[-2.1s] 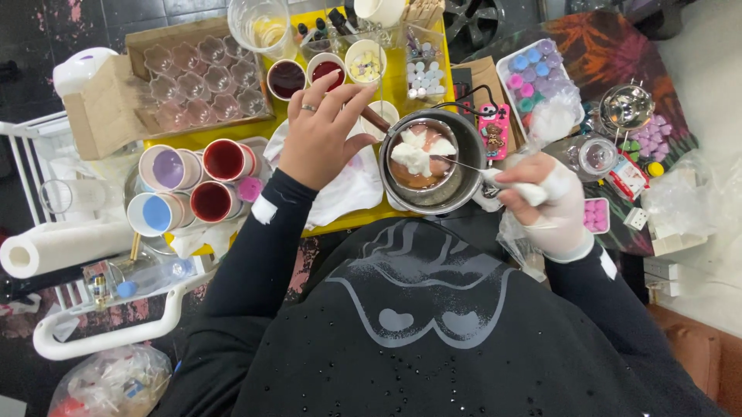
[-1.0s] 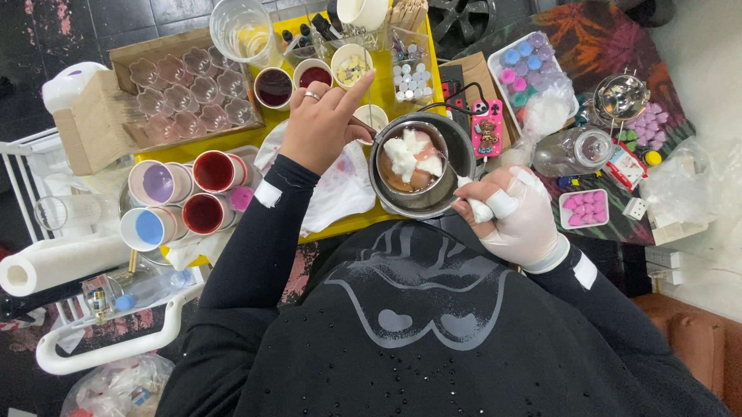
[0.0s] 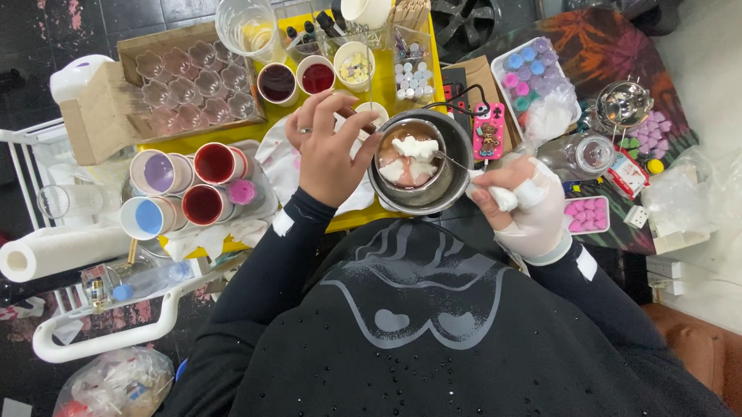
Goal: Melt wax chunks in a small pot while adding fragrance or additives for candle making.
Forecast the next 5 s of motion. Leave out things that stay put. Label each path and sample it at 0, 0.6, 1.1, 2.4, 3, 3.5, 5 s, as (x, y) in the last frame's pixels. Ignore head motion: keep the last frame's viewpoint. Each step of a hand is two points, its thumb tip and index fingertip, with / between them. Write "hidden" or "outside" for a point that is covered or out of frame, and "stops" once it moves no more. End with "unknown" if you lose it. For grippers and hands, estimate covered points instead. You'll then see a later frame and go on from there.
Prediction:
metal spoon with white wrapped handle: (480, 180) (480, 179) (505, 180) (496, 190) (505, 198) (497, 166) (498, 178)
white paper cup: (363, 7) (363, 7) (363, 7) (363, 7) outside (280, 155) (299, 184)
left hand: (378, 139)/(376, 120) (322, 153)/(311, 137) (379, 154)/(363, 124) (357, 39)/outside (386, 9)/outside (319, 168)/(237, 110) (379, 153)/(376, 156)
right hand: (474, 190)/(481, 182) (472, 193)/(482, 181) (514, 191)/(523, 185) (508, 199)/(515, 193) (513, 208)/(520, 201) (511, 171)/(516, 163) (516, 184)/(522, 177)

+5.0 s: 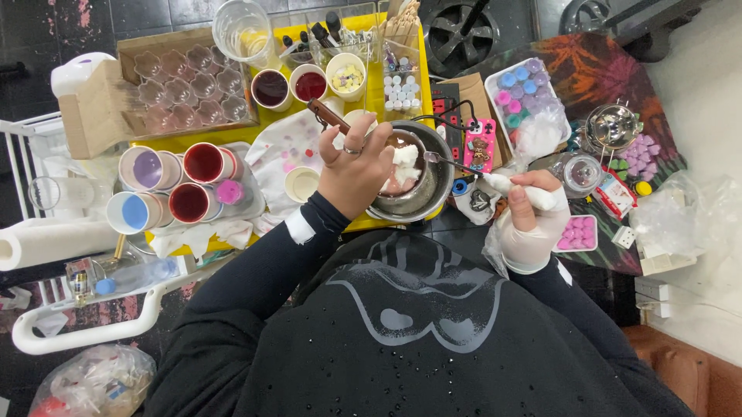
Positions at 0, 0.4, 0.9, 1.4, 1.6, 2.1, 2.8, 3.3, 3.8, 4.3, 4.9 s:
metal spoon with white wrapped handle: (499, 182) (498, 182) (491, 186) (491, 185) (493, 183) (491, 179) (471, 161) (476, 162) (479, 163) (474, 165) (466, 158)
left hand: (383, 155)/(380, 158) (378, 155)/(380, 153) (388, 158)/(380, 159) (389, 159)/(382, 157) (392, 158)/(379, 158) (391, 148)/(381, 150) (393, 151)/(383, 152) (393, 148)/(383, 142) (386, 141)/(380, 144) (385, 155)/(375, 154) (387, 160)/(375, 162)
right hand: (515, 188)/(522, 181) (514, 189)/(521, 181) (500, 191)/(507, 185) (501, 191)/(508, 184) (505, 190)/(510, 183) (501, 183)/(506, 177) (485, 156)/(483, 153) (499, 155)/(493, 155) (513, 155)/(506, 155) (494, 158)/(490, 161) (493, 146)/(485, 149)

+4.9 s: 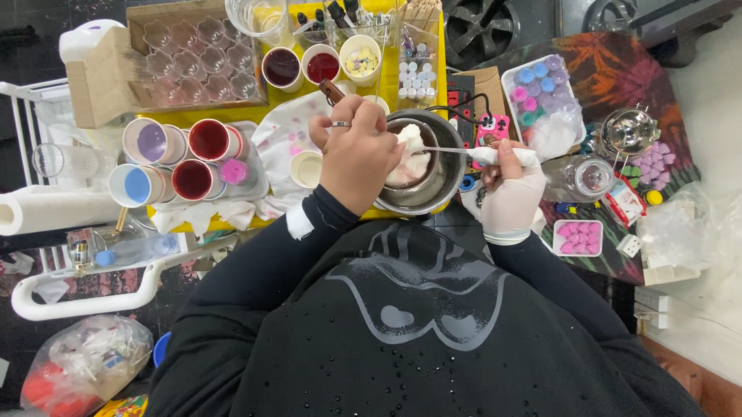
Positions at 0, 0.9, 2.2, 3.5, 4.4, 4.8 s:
metal spoon with white wrapped handle: (480, 154) (511, 140) (450, 149) (355, 185) (403, 196) (464, 193)
white wax chunk: (410, 140) (431, 129) (354, 140) hidden (294, 169) (302, 166)
left hand: (400, 150)/(388, 151) (427, 128)/(415, 128) (351, 142)/(337, 141) (313, 173)/(308, 167) (309, 200)/(278, 130) (315, 182)/(281, 119)
right hand: (509, 144)/(500, 146) (548, 130)/(536, 133) (483, 136)/(473, 137) (359, 181)/(362, 180) (430, 196)/(429, 194) (498, 193)/(490, 193)

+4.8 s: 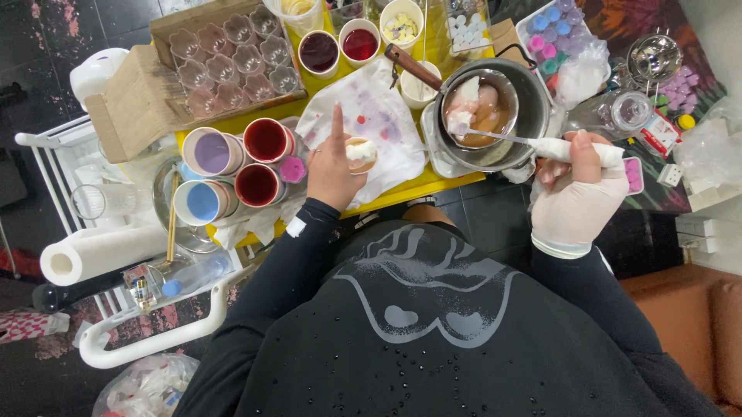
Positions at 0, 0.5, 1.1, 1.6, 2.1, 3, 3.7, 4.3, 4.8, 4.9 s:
metal spoon with white wrapped handle: (545, 146) (560, 117) (547, 102) (539, 105) (541, 108) (542, 108) (522, 91) (484, 109) (476, 127) (470, 136)
white paper cup: (358, 155) (361, 150) outside outside outside outside outside stops
white wax chunk: (361, 152) (364, 145) outside outside outside outside outside stops
left hand: (368, 167)/(332, 107) (374, 168)/(327, 108) outside outside outside (394, 1)/outside (383, 57)/(376, 16) (360, 69)/(340, 32) (349, 75)/(309, 37) (349, 75)/(309, 37)
right hand: (587, 138)/(575, 140) (600, 105)/(593, 107) (583, 85)/(574, 88) (574, 89)/(565, 89) (576, 95)/(566, 99) (576, 95)/(566, 97) (518, 108)/(522, 89) (478, 131)/(479, 110) (466, 140)/(469, 127) (461, 151)/(465, 139)

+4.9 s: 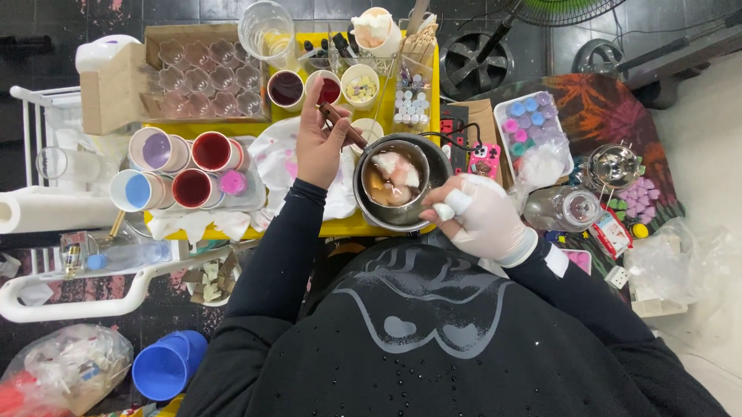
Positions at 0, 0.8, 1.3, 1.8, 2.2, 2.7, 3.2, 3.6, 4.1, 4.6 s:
metal spoon with white wrapped handle: (436, 205) (423, 173) (449, 174) (451, 174) (451, 172) (450, 170) (446, 184) (437, 209) (444, 201) (447, 203)
left hand: (347, 121)/(318, 80) (255, 178)/(325, 165) (371, 224)/(377, 175) (355, 229)/(368, 199) (344, 182)/(376, 189) (340, 174)/(358, 185) (300, 152)/(328, 199) (305, 154)/(351, 196) (348, 168)/(368, 181) (342, 179)/(350, 164)
right hand: (425, 215)/(431, 206) (411, 176)/(414, 166) (435, 178)/(441, 169) (438, 177)/(446, 169) (439, 176)/(446, 168) (438, 173)/(447, 165) (434, 191)/(439, 177) (425, 215)/(432, 205) (434, 206)/(439, 197) (435, 205)/(442, 198)

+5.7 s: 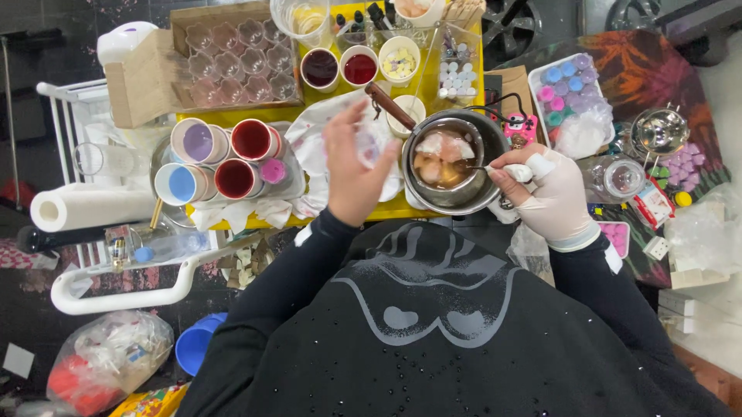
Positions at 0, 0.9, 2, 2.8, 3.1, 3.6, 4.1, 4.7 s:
metal spoon with white wrapped handle: (503, 170) (491, 152) (469, 194) (508, 158) (502, 185) (504, 181) (505, 166) (518, 160)
left hand: (396, 147)/(362, 101) (308, 217)/(306, 213) (315, 211)/(307, 218) (311, 209)/(303, 213) (314, 212)/(310, 210) (311, 204)/(306, 212) (312, 208)/(306, 212) (316, 202)/(307, 212)
right hand: (492, 174)/(498, 168) (476, 157)/(483, 148) (455, 209)/(455, 193) (511, 166)/(502, 160) (491, 198)/(494, 185) (496, 193)/(500, 181) (489, 170)/(499, 164) (516, 164)/(522, 157)

